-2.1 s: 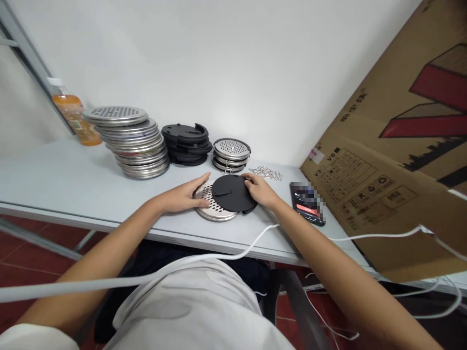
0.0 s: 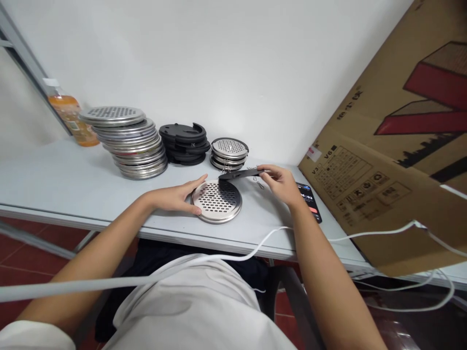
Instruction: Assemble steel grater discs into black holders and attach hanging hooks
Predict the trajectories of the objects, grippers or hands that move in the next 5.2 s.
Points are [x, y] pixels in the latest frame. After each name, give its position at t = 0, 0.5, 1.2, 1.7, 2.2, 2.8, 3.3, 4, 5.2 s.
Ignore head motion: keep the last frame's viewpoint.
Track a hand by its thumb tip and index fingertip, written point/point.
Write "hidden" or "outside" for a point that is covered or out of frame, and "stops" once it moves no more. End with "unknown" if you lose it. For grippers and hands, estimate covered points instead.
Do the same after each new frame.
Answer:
perforated steel grater disc: [217, 201] [220, 204] [210, 184] [211, 183] [221, 187] [226, 191] [226, 191] [225, 193] [222, 184]
round black plastic holder: [242, 174] [261, 169] [255, 189] [235, 185] [232, 189] [231, 192] [231, 192] [231, 194] [227, 185]
left hand: [202, 212]/[207, 175] [219, 203]/[214, 182] [208, 186]/[208, 171] [209, 176]/[207, 169] [216, 180]/[213, 167] [222, 183]/[220, 169] [222, 183]/[220, 169] [223, 190]/[220, 170] [220, 181]/[218, 174]
right hand: [261, 174]/[256, 170] [284, 162]/[281, 169] [260, 170]/[267, 176] [249, 168]/[243, 169] [250, 168]/[241, 168] [251, 167]/[236, 164] [251, 168]/[235, 164] [249, 170]/[234, 164] [233, 186]/[233, 171]

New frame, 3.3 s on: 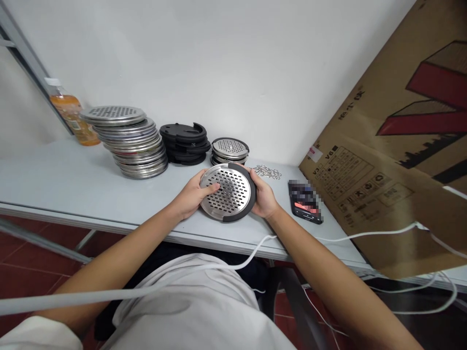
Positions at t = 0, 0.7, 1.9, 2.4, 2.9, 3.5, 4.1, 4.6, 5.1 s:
perforated steel grater disc: [225, 192] [225, 193] [222, 184] [224, 185] [219, 183] [206, 190] [216, 190] [225, 189] [222, 193]
round black plastic holder: [231, 193] [230, 194] [227, 186] [228, 187] [223, 185] [209, 191] [219, 191] [227, 190] [224, 193]
left hand: [222, 183]/[220, 170] [223, 190]/[220, 170] [220, 182]/[218, 174] [221, 184]/[219, 172] [216, 182]/[214, 171] [194, 194]/[193, 177] [210, 204]/[212, 191] [233, 203]/[236, 182] [221, 212]/[232, 187]
right hand: [251, 168]/[235, 164] [249, 170]/[234, 164] [233, 187]/[233, 171] [234, 187]/[233, 170] [243, 176]/[234, 169] [260, 182]/[267, 184] [258, 189]/[257, 186] [258, 189]/[262, 188] [259, 193]/[259, 188]

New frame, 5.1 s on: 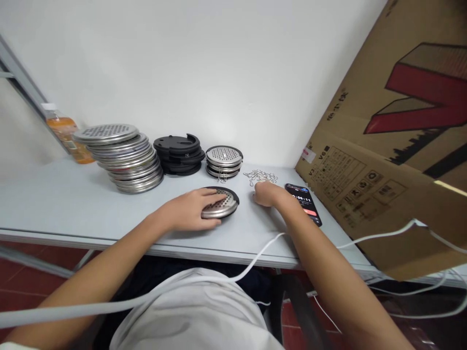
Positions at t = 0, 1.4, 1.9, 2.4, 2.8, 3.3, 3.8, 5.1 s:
small metal hanging hook: hidden [256, 196] [248, 196] [228, 177] [230, 173] [219, 170] [220, 167] [223, 169]
left hand: [217, 222]/[227, 195] [199, 232]/[211, 196] [228, 218]/[220, 194] [228, 178]/[229, 170] [228, 173]/[233, 174] [218, 169]/[218, 169] [219, 168]/[220, 164] [225, 164]/[226, 163]
right hand: [256, 199]/[256, 194] [260, 201]/[258, 199] [254, 200]/[250, 200] [233, 178]/[234, 177] [231, 175]/[235, 172] [269, 177]/[265, 176] [271, 186]/[270, 180] [224, 172]/[228, 173]

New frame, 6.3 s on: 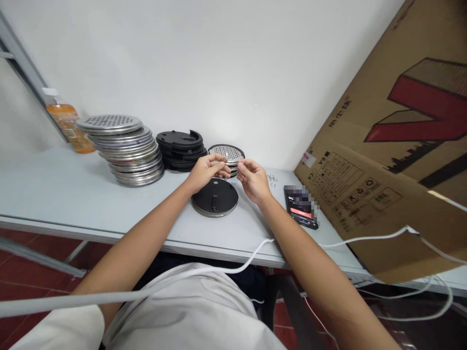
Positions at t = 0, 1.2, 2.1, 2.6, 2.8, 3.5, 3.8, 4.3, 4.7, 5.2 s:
small metal ring: [237, 165] [232, 169] [234, 168] [233, 170] [232, 170] [231, 172] [230, 171] [231, 170] [230, 171] [227, 171]
left hand: [228, 164]/[226, 163] [233, 169]/[229, 170] [231, 167]/[230, 167] [231, 170]/[234, 169] [229, 171]/[235, 170] [227, 173]/[220, 181] [227, 169]/[220, 180] [230, 169]/[222, 177] [230, 172]/[222, 179] [226, 170]/[220, 178]
right hand: [238, 165]/[240, 164] [232, 170]/[236, 169] [235, 165]/[236, 165] [232, 167]/[236, 171] [233, 167]/[236, 171] [230, 169]/[235, 173] [229, 170]/[232, 173] [232, 172]/[236, 174] [231, 173]/[235, 177] [226, 175]/[226, 176]

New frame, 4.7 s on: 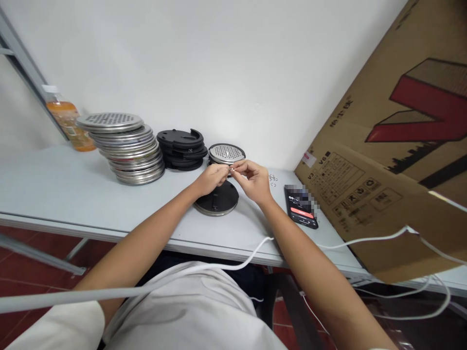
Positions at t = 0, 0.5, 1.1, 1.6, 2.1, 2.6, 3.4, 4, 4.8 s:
right hand: [232, 172]/[236, 176] [227, 173]/[227, 175] [228, 175]/[227, 177] [228, 177]/[227, 179] [228, 173]/[225, 176] [228, 170]/[225, 175] [236, 163]/[233, 170] [235, 166]/[235, 165] [232, 170]/[233, 169]

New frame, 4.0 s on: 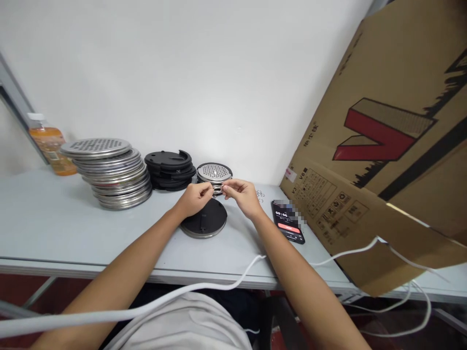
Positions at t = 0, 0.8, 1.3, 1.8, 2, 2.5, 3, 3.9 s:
left hand: [212, 190]/[207, 198] [219, 191]/[215, 195] [218, 188]/[217, 192] [218, 194]/[215, 195] [214, 195]/[214, 196] [209, 195]/[211, 194] [216, 192]/[213, 200] [219, 194]/[218, 180]
right hand: [222, 187]/[222, 186] [219, 191]/[220, 189] [218, 189]/[218, 187] [217, 195]/[217, 186] [216, 199]/[216, 188] [218, 196]/[212, 192] [217, 193]/[219, 187] [217, 193]/[220, 188]

